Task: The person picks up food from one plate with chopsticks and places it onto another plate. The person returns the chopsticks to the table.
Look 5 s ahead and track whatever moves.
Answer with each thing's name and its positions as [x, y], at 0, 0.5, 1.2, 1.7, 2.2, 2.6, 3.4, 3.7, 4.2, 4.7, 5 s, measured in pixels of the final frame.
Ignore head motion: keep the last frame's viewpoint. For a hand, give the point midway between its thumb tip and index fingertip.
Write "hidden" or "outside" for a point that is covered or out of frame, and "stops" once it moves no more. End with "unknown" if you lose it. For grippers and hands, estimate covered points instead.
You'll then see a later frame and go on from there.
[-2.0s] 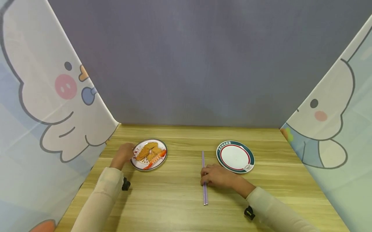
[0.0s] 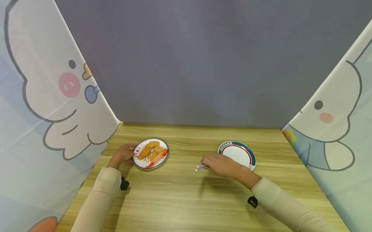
pair of purple chopsticks: [204, 166] [209, 154] [209, 154] [208, 154] [205, 153] [201, 148] [191, 147] [186, 148] [180, 150] [177, 152] [177, 152]
right hand: [203, 169] [208, 156] [208, 156] [206, 157] [201, 153] [198, 147] [188, 145] [184, 146] [178, 148] [175, 152] [177, 151]

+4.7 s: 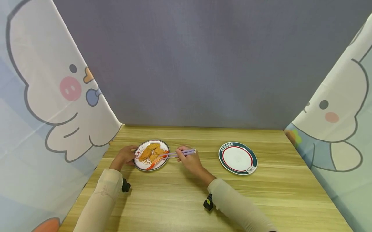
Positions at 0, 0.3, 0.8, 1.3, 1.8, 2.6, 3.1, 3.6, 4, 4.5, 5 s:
pair of purple chopsticks: [177, 154] [177, 154] [179, 153] [184, 151] [192, 150] [209, 148] [222, 147] [237, 147] [248, 150] [259, 151] [258, 152]
orange shrimp: [158, 160] [160, 160] [160, 158] [162, 155] [167, 152] [180, 149] [191, 147] [205, 147] [214, 149] [226, 148] [228, 149]
right hand: [175, 154] [176, 153] [177, 152] [183, 149] [192, 147] [209, 145] [223, 144] [240, 145] [250, 147] [261, 149] [262, 150]

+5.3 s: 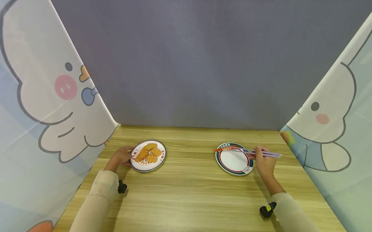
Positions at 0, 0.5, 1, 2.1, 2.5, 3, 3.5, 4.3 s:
pair of purple chopsticks: [255, 153] [255, 152] [249, 150] [222, 145] [213, 145] [205, 146] [195, 147] [181, 151]
right hand: [259, 149] [259, 148] [252, 144] [224, 141] [215, 141] [205, 142] [195, 144] [182, 147]

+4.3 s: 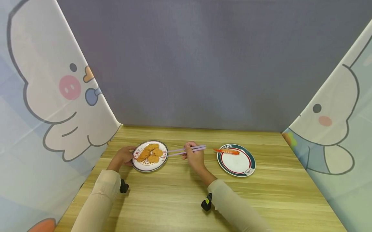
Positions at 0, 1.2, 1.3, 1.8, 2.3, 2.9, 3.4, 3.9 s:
pair of purple chopsticks: [183, 151] [173, 156] [173, 156] [172, 155] [174, 155] [178, 154] [183, 153] [192, 152]
golden chicken nugget: [153, 159] [153, 159] [153, 159] [152, 160] [153, 159] [155, 157] [160, 157] [167, 155]
right hand: [183, 148] [171, 152] [171, 152] [171, 151] [174, 150] [177, 148] [183, 148] [193, 147]

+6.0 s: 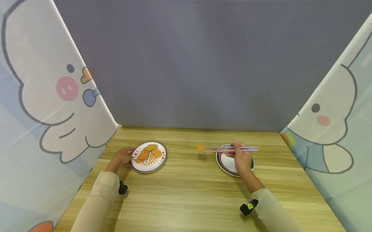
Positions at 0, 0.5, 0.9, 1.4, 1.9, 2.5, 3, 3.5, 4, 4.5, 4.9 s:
pair of purple chopsticks: [230, 149] [238, 151] [244, 154] [248, 157] [251, 158] [251, 159] [251, 157] [243, 154] [229, 153] [221, 153] [214, 151]
golden chicken nugget: [201, 148] [209, 150] [215, 154] [220, 156] [223, 157] stops
right hand: [235, 145] [243, 147] [249, 150] [253, 152] [255, 153] [255, 154] [255, 152] [246, 149] [233, 148] [224, 148] [217, 147]

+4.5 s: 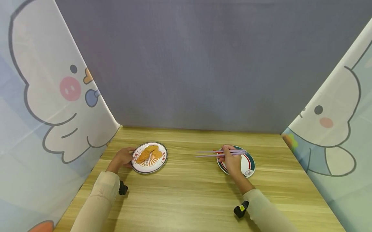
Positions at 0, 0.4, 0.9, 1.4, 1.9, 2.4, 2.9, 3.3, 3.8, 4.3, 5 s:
pair of purple chopsticks: [221, 153] [215, 152] [206, 151] [197, 151] [189, 152] [182, 151] [176, 152] [174, 152] [176, 152] [179, 151] [185, 152]
right hand: [224, 149] [217, 147] [207, 146] [198, 146] [189, 147] [181, 146] [177, 148] [174, 148] [176, 148] [179, 146] [186, 147]

